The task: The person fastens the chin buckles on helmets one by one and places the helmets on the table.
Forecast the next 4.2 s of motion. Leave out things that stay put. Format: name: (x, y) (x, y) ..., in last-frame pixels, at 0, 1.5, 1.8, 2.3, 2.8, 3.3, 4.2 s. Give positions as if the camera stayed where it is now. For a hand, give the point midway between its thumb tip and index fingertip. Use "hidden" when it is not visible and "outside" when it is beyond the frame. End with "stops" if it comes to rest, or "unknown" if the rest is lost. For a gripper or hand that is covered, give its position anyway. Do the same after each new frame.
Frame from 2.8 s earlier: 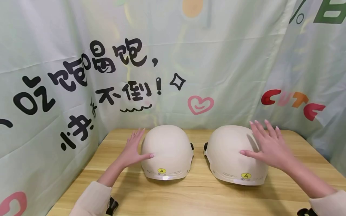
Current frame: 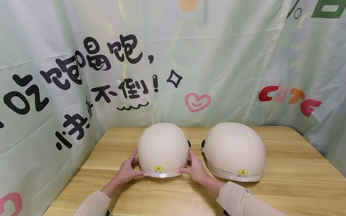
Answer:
cream helmet with chin strap: (163, 150) (162, 144) (160, 138) (158, 133) (160, 130) (160, 133) (160, 133)
left hand: (145, 162) (142, 155) (139, 148) (136, 138) (140, 131) (140, 134) (138, 130)
right hand: (184, 158) (187, 151) (185, 143) (182, 135) (187, 128) (186, 133) (187, 137)

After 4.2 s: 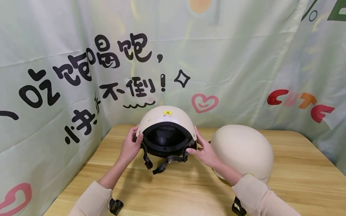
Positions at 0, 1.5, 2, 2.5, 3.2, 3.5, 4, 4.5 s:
cream helmet with chin strap: (167, 133) (167, 138) (169, 140) (167, 142) (168, 143) (167, 145) (168, 145) (169, 147)
left hand: (145, 129) (145, 130) (145, 128) (146, 128) (147, 130) (146, 134) (152, 137) (160, 146)

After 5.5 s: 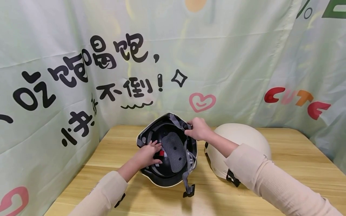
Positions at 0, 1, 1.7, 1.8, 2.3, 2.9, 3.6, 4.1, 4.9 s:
left hand: (163, 155) (161, 159) (163, 146) (163, 145) (161, 137) stops
right hand: (189, 127) (189, 127) (192, 129) (193, 129) (197, 137) (195, 138) (199, 128) (192, 136) (182, 178)

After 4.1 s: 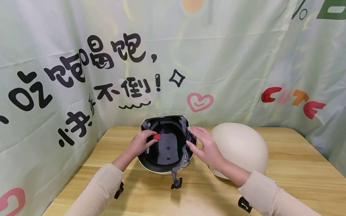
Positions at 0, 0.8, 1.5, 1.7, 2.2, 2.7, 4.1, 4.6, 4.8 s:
right hand: (190, 136) (180, 178) (178, 192) (177, 190) (170, 191) (166, 160) (170, 141) stops

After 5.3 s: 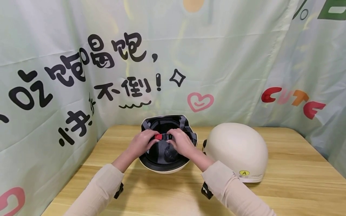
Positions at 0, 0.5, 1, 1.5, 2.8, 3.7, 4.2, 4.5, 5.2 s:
left hand: (161, 138) (162, 139) (162, 140) (166, 141) (151, 130) (144, 126) (148, 122) (147, 122) (144, 124)
right hand: (169, 138) (169, 139) (169, 141) (169, 142) (185, 123) (194, 128) (191, 130) (192, 131) (193, 128)

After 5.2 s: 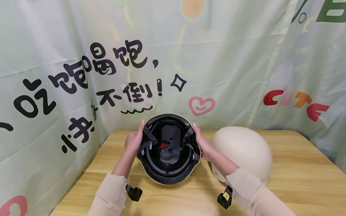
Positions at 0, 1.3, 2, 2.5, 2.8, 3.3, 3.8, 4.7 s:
cream helmet with chin strap: (169, 149) (168, 131) (168, 132) (169, 134) (169, 136) (169, 147) (168, 157) (167, 163)
left hand: (146, 129) (143, 132) (146, 131) (150, 133) (151, 135) (148, 150) (148, 162) (148, 172)
right hand: (194, 132) (195, 130) (194, 130) (193, 136) (193, 138) (193, 151) (192, 164) (189, 172)

